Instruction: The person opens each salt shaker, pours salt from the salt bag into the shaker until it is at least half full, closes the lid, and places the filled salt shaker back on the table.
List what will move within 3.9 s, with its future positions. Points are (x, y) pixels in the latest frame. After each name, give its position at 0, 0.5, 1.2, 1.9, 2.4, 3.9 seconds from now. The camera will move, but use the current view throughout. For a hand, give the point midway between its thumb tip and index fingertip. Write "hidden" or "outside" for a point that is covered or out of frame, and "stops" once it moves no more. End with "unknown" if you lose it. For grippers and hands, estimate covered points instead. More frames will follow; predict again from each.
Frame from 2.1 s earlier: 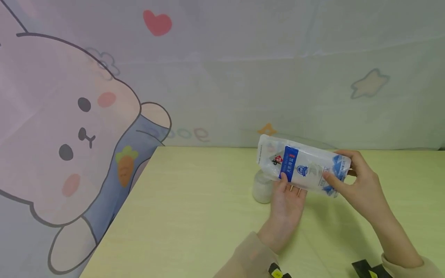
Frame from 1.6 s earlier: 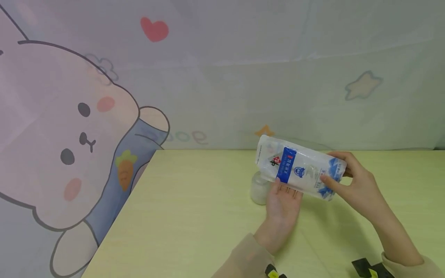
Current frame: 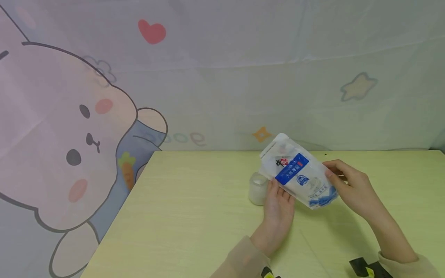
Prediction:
white and blue salt bag: (300, 172) (302, 174) (306, 176) (309, 178) (310, 179) (315, 183)
right hand: (315, 167) (315, 167) (317, 166) (318, 167) (320, 167) (329, 168)

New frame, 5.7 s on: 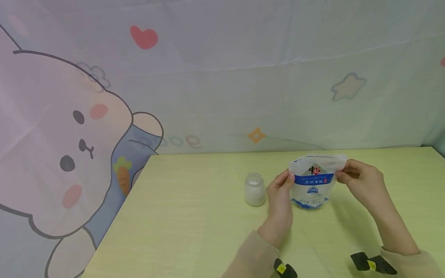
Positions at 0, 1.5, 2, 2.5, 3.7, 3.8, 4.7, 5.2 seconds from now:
left hand: (287, 169) (286, 168) (285, 168) (285, 166) (279, 160) (279, 160) (275, 161) (274, 162)
right hand: (325, 169) (326, 170) (327, 168) (329, 164) (331, 155) (332, 154) (332, 155) (328, 159)

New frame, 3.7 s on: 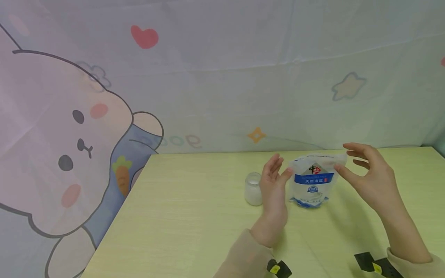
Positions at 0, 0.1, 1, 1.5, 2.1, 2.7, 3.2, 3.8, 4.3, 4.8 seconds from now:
left hand: (279, 159) (279, 159) (275, 160) (274, 161) (269, 161) (264, 165) (259, 169) (257, 172) (256, 174) (256, 176)
right hand: (331, 154) (332, 153) (332, 154) (327, 157) (313, 168) (294, 185) (282, 198) (270, 210) (260, 216) (253, 223)

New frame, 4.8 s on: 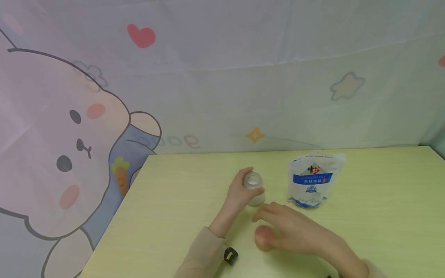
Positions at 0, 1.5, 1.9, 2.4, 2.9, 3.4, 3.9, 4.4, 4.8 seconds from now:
pink salt shaker lid: (264, 238) (262, 239) (261, 239) (261, 239) (262, 238) (265, 232) (267, 220) (268, 206) (267, 192)
right hand: (252, 224) (253, 229) (253, 229) (254, 230) (254, 229) (256, 223) (258, 215) (257, 200) (256, 186)

